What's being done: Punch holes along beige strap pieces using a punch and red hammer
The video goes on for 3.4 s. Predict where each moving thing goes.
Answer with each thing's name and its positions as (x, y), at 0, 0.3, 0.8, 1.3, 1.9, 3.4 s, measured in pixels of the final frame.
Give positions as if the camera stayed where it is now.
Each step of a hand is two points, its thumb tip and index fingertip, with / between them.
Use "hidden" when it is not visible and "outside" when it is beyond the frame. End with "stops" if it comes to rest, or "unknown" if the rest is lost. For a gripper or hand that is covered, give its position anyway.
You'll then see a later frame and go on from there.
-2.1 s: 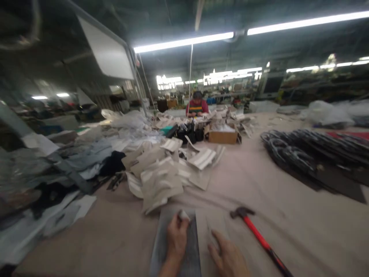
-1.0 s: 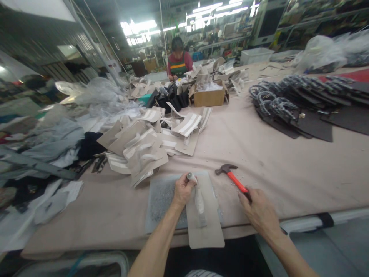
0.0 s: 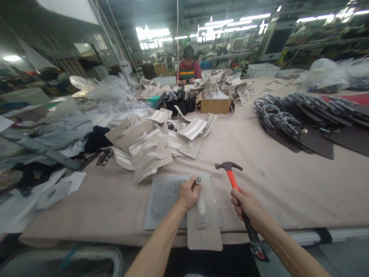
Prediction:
red and black claw hammer: (239, 199) (226, 193) (229, 197) (246, 204) (246, 204) (245, 211)
metal hole punch: (197, 182) (196, 183) (196, 185) (198, 183) (180, 168) (198, 185)
beige panel with strap: (204, 212) (204, 212) (204, 212) (204, 212) (211, 219) (209, 217)
left hand: (200, 186)/(201, 184) (199, 187)/(200, 184) (199, 187)/(201, 182) (201, 187)/(201, 185) (188, 171)/(184, 167) (204, 190)/(203, 189)
right hand: (232, 189)/(234, 194) (226, 193)/(230, 199) (226, 197)/(229, 204) (222, 205)/(211, 191) (210, 197)/(213, 196) (235, 198)/(237, 201)

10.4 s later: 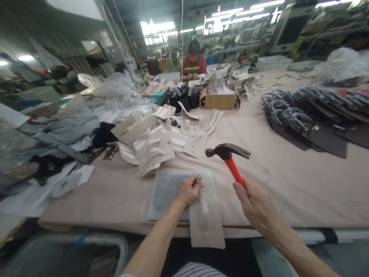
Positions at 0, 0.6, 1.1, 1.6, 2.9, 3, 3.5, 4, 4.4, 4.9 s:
red and black claw hammer: (243, 187) (231, 197) (249, 199) (249, 199) (246, 199) (245, 201) (235, 193) (236, 196) (242, 194) (245, 198)
metal hole punch: (198, 180) (199, 184) (199, 183) (179, 163) (200, 176) (201, 178) (202, 181) (202, 182) (204, 180) (181, 174)
beige panel with strap: (206, 212) (206, 212) (206, 212) (199, 198) (208, 212) (208, 212) (208, 212) (208, 212) (208, 212) (208, 207)
left hand: (202, 185)/(203, 182) (203, 187)/(204, 183) (203, 187)/(204, 185) (186, 165)/(184, 163) (205, 180)/(205, 179) (205, 182)/(206, 181) (205, 184)/(207, 181) (206, 185)/(208, 183) (208, 185)/(207, 184) (188, 176)/(185, 174)
right hand: (233, 186)/(238, 194) (229, 194)/(232, 202) (229, 200)/(221, 188) (214, 199)/(211, 197) (246, 201)/(247, 202) (242, 201)/(243, 203) (233, 190)/(238, 197) (233, 197)/(235, 202) (231, 193)/(233, 188) (213, 197)/(212, 187)

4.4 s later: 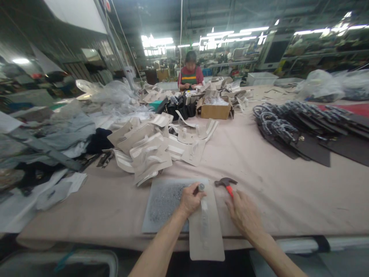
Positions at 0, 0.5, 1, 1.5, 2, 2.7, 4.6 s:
red and black claw hammer: (237, 202) (240, 206) stops
metal hole punch: (200, 189) (178, 183) (179, 185) (181, 188) (179, 187) (192, 183) (201, 191)
beige panel with strap: (206, 222) (205, 216) (153, 165) stops
beige panel with strap: (191, 155) (191, 155) (191, 155) (192, 154) (203, 170) (203, 217) (207, 224)
left hand: (204, 193)/(204, 192) (184, 184)/(182, 182) unknown
right hand: (227, 201)/(228, 196) (210, 206)/(209, 196) (171, 178)/(170, 172) (191, 148)/(199, 140) (199, 156)/(199, 150) (200, 210)/(201, 206) (234, 201)/(236, 207)

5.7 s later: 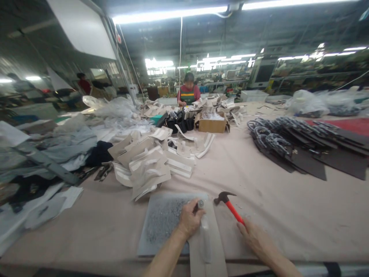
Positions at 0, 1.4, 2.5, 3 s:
red and black claw hammer: (242, 223) (241, 224) (240, 227) (232, 219)
metal hole punch: (199, 205) (191, 197) (196, 196) (198, 200)
beige panel with strap: (207, 242) (200, 235) (203, 236) (203, 236)
left hand: (203, 210)/(204, 203) (198, 200)/(196, 196) (200, 202)/(200, 199) (200, 205)/(202, 202)
right hand: (240, 220)/(239, 227) (197, 221)/(199, 216) (235, 223)/(237, 227) (230, 217)/(234, 224)

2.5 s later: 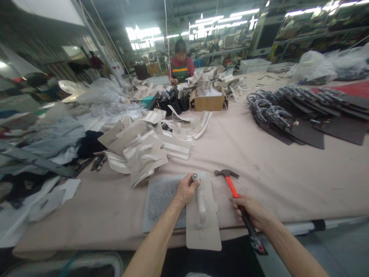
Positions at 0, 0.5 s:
red and black claw hammer: (239, 202) (231, 197)

